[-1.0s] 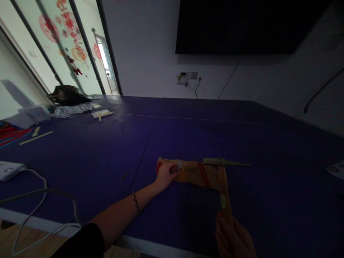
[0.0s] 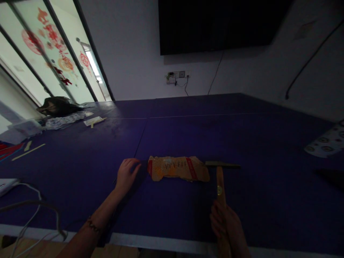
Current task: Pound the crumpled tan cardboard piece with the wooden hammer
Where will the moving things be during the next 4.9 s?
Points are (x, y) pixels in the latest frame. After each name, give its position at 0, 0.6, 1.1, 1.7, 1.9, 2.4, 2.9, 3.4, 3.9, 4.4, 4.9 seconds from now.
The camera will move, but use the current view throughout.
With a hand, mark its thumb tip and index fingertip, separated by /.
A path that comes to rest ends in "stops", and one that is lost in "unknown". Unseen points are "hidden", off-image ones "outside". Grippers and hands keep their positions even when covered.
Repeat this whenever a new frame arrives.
wooden-handled hammer: (221, 192) (221, 191) (221, 191) (220, 191) (220, 191) (221, 191) (208, 189) stops
small dark nail: (115, 181) (115, 181) (113, 178) (137, 165) (151, 165) (164, 167) stops
left hand: (139, 165)/(140, 163) (112, 180)/(111, 182) (110, 183)/(110, 186) (138, 165)/(138, 165) (152, 163)/(150, 165) (164, 168)/(164, 169) (166, 169)/(166, 171) stops
right hand: (215, 201)/(217, 213) (216, 201)/(217, 215) (216, 201)/(217, 213) (214, 201)/(216, 213) (214, 201)/(215, 212) (211, 204)/(214, 216) (201, 206)/(206, 218) stops

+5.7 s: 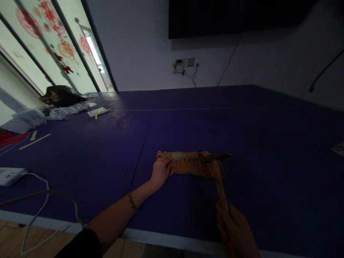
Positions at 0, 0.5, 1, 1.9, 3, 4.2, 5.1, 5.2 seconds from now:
wooden-handled hammer: (221, 188) (220, 188) (220, 189) (220, 189) (218, 189) (219, 187) (185, 183) (183, 184)
right hand: (213, 204)/(218, 216) (214, 204)/(218, 217) (213, 204)/(217, 216) (213, 205)/(218, 218) (211, 204)/(217, 216) (213, 209)/(215, 218) (182, 205)/(184, 217) (180, 205)/(182, 215)

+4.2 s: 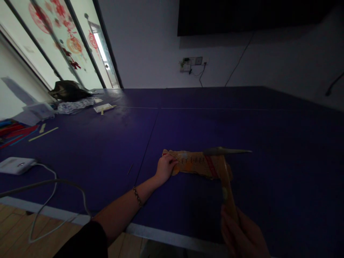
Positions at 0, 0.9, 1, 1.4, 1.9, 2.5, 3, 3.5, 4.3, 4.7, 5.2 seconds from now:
wooden-handled hammer: (227, 188) (191, 183) (189, 183) (188, 183) (219, 184) (244, 189) (242, 190) (243, 189) (227, 187) stops
small dark nail: (130, 169) (130, 169) (130, 169) (130, 169) (130, 169) hidden hidden (139, 162) (171, 157) stops
left hand: (177, 163)/(177, 164) (176, 162)/(176, 166) (176, 162)/(177, 166) (176, 163)/(177, 165) (177, 164)/(177, 161) (150, 158)/(150, 151) (124, 170)/(125, 173) (138, 163)/(137, 164) (170, 159)/(169, 159) stops
right hand: (220, 210)/(221, 220) (188, 204)/(190, 217) (186, 204)/(187, 215) (184, 204)/(184, 214) (214, 209)/(214, 212) (234, 199)/(237, 212) (234, 199)/(235, 211) (234, 199)/(235, 211) (220, 202)/(223, 213) stops

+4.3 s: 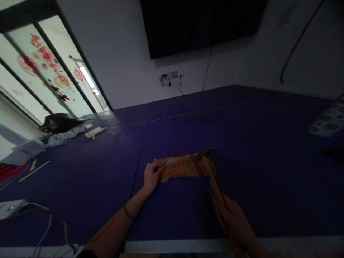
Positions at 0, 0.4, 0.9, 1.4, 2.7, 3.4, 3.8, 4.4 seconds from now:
wooden-handled hammer: (213, 183) (212, 182) (212, 182) (215, 183) (175, 183) (174, 185) (174, 186) (180, 183)
right hand: (210, 199)/(215, 209) (209, 198)/(214, 208) (209, 199)/(215, 210) (211, 199)/(217, 212) (174, 203)/(178, 213) (174, 202)/(179, 212) (174, 203)/(178, 214) (178, 202)/(183, 214)

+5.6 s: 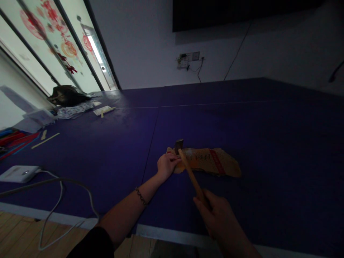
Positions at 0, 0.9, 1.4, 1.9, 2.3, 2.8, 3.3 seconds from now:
wooden-handled hammer: (192, 178) (195, 179) (195, 179) (192, 178) (199, 179) (267, 176) (304, 170)
left hand: (179, 160)/(180, 161) (180, 160)/(179, 158) (180, 159)/(180, 158) (178, 160)/(179, 161) (179, 161)/(179, 160) (180, 163)/(177, 153) (180, 163)/(175, 150)
right hand: (194, 198)/(197, 209) (195, 197)/(200, 209) (195, 199)/(199, 210) (193, 198)/(195, 209) (198, 201)/(200, 212) (270, 198)/(271, 200) (302, 177)/(307, 189)

